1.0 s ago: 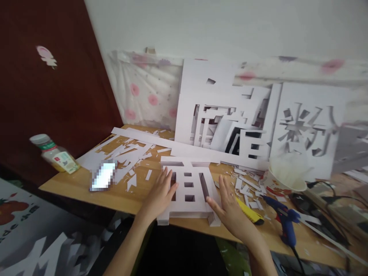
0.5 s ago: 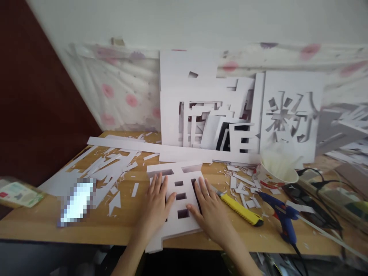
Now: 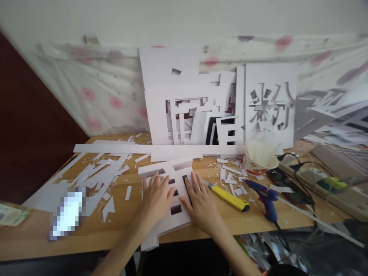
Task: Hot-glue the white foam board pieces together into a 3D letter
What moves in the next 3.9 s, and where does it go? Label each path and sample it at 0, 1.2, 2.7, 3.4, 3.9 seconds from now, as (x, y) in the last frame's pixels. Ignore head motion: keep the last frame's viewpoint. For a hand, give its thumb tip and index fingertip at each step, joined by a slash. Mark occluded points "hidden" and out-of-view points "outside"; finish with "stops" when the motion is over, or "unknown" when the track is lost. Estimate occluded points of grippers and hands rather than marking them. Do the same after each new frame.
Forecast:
left hand: (175, 187)/(172, 177) (156, 187)/(152, 176) (164, 179)/(167, 181) (166, 181)/(168, 186) (169, 179)/(168, 184)
right hand: (181, 196)/(184, 178) (179, 197)/(185, 179) (184, 196)/(186, 197) stops

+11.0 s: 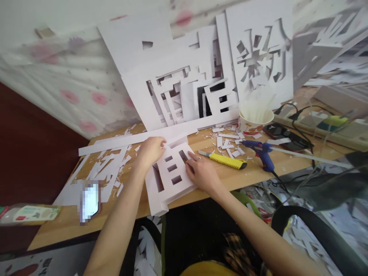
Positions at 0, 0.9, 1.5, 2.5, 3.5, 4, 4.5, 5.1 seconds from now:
white foam board 3D letter: (170, 173) (170, 173) (174, 174) (170, 163) (170, 159) stops
smartphone with lit screen: (90, 202) (90, 202) (90, 202) (90, 202) (90, 202) (89, 201) (96, 197) (97, 199)
left hand: (162, 150)/(166, 144) (178, 149)/(181, 148) (157, 149)/(158, 150) (138, 171)/(135, 165) (140, 195)/(143, 202) (99, 210)/(81, 215) (96, 185)/(73, 191) (98, 184)/(78, 188)
right hand: (187, 165)/(186, 168) (188, 167)/(186, 166) (209, 195)/(203, 181) (198, 160)/(202, 143) (203, 140)/(205, 141) (217, 169)/(217, 165) (217, 180)/(214, 174) (217, 187)/(213, 182)

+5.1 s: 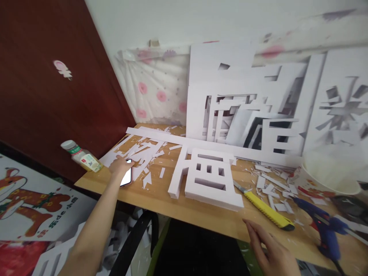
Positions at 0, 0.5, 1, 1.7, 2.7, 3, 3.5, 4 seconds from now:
white foam board 3D letter: (207, 176) (207, 176) (207, 176) (206, 176) (219, 181) (216, 177) stops
blue hot glue gun: (323, 225) (323, 225) (323, 225) (322, 221) outside outside outside outside
right hand: (249, 233)/(243, 223) (250, 233)/(243, 225) (248, 215)/(245, 209) (302, 215)/(315, 223) outside/(333, 272) outside/(331, 273) (319, 262)/(320, 265) (327, 264)/(327, 274)

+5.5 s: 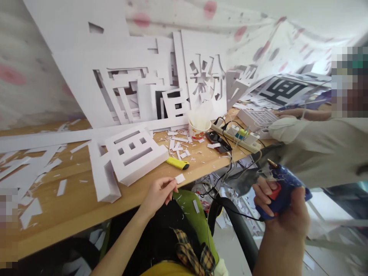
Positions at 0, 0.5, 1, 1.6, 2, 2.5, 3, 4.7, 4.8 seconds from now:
white foam board 3D letter: (128, 158) (128, 158) (128, 158) (132, 158) (132, 157) (125, 157) (119, 160) (117, 161) (113, 160)
blue hot glue gun: (283, 190) (305, 200) (336, 214) (169, 196) (158, 195) (168, 186) (176, 178) (162, 170) (157, 168)
yellow utility knife: (177, 163) (177, 163) (177, 163) (177, 163) (177, 163) (170, 161) (175, 166) stops
left hand: (179, 180)/(176, 191) (209, 185)/(208, 193) (177, 197)/(175, 204) (125, 164)/(125, 166) (117, 176)/(127, 167) (119, 170)/(126, 166) (130, 163)/(131, 163) (134, 145)/(131, 145) (129, 144)/(125, 146)

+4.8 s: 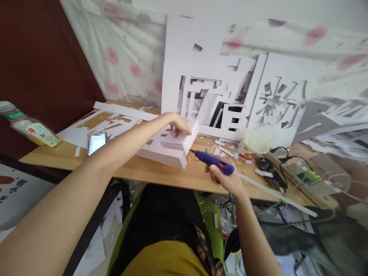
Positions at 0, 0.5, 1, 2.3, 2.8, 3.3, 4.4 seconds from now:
white foam board 3D letter: (173, 143) (164, 141) (161, 140) (158, 139) (160, 142) (162, 140) (165, 144)
blue hot glue gun: (215, 163) (199, 147) (190, 136) (183, 122) (182, 113) (169, 104) (236, 139)
left hand: (192, 136)/(184, 137) (186, 133)/(177, 136) (183, 127)/(177, 132) (180, 125)/(172, 127) (180, 129)/(175, 132) (182, 123)/(177, 125) (191, 148)/(183, 144)
right hand: (207, 164)/(205, 164) (194, 147)/(197, 158) (181, 133)/(190, 147) (171, 117)/(186, 138) (165, 119)/(192, 129) (154, 114)/(175, 120) (226, 139)/(222, 149)

